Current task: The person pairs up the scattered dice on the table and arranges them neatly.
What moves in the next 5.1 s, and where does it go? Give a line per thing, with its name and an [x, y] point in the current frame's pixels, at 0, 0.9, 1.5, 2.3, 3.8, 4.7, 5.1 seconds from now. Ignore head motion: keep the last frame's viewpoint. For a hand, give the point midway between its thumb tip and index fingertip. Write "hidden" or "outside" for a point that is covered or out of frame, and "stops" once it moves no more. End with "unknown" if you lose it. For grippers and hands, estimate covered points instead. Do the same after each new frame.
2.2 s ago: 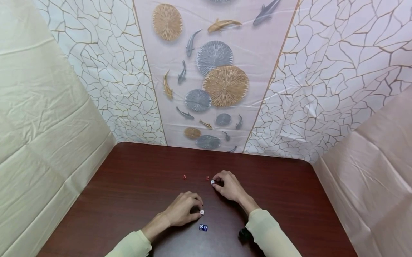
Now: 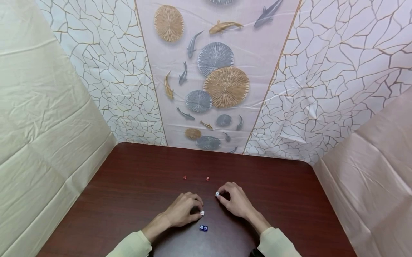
white die: [218, 194] [213, 209] [210, 214] [207, 214] stops
right hand: [221, 194] [217, 209] [214, 213] stops

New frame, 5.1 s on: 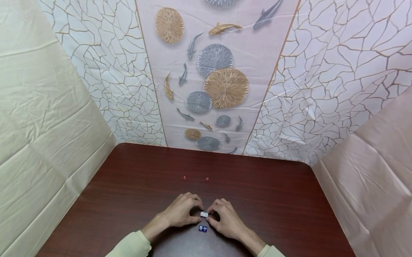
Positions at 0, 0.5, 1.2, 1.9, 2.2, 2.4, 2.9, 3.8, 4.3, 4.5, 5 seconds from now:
small red die: [184, 178] [184, 178] [184, 178] [184, 178] [184, 178] [184, 178] [184, 178] [184, 179] [185, 180] [187, 181] [193, 189]
left hand: [207, 213] [207, 214] [202, 198] [191, 179] [189, 178] [189, 178] [188, 177] [188, 178] [189, 179] [191, 180] [197, 188]

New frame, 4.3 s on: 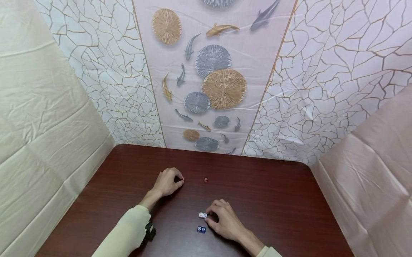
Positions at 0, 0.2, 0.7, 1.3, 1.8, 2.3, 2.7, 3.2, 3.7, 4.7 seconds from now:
small red die: [183, 181] [185, 182] [191, 190] [200, 198] [202, 202] stops
left hand: [188, 179] [190, 181] [196, 189] [204, 197] [206, 201] stops
right hand: [210, 216] [210, 216] [210, 216] [209, 216] [209, 216] [210, 216] [210, 216] [209, 216] [209, 214] [216, 193]

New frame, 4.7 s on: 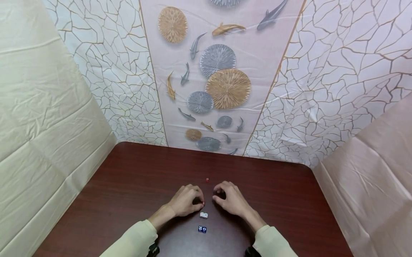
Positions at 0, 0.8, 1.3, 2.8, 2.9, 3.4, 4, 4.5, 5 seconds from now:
small red die: [207, 179] [207, 179] [207, 179] [208, 180] [208, 180] [209, 185] [211, 194] [210, 202] [207, 204]
right hand: [218, 193] [215, 183] [212, 180] [212, 181] [212, 181] [213, 185] [215, 194] [214, 202] [211, 204]

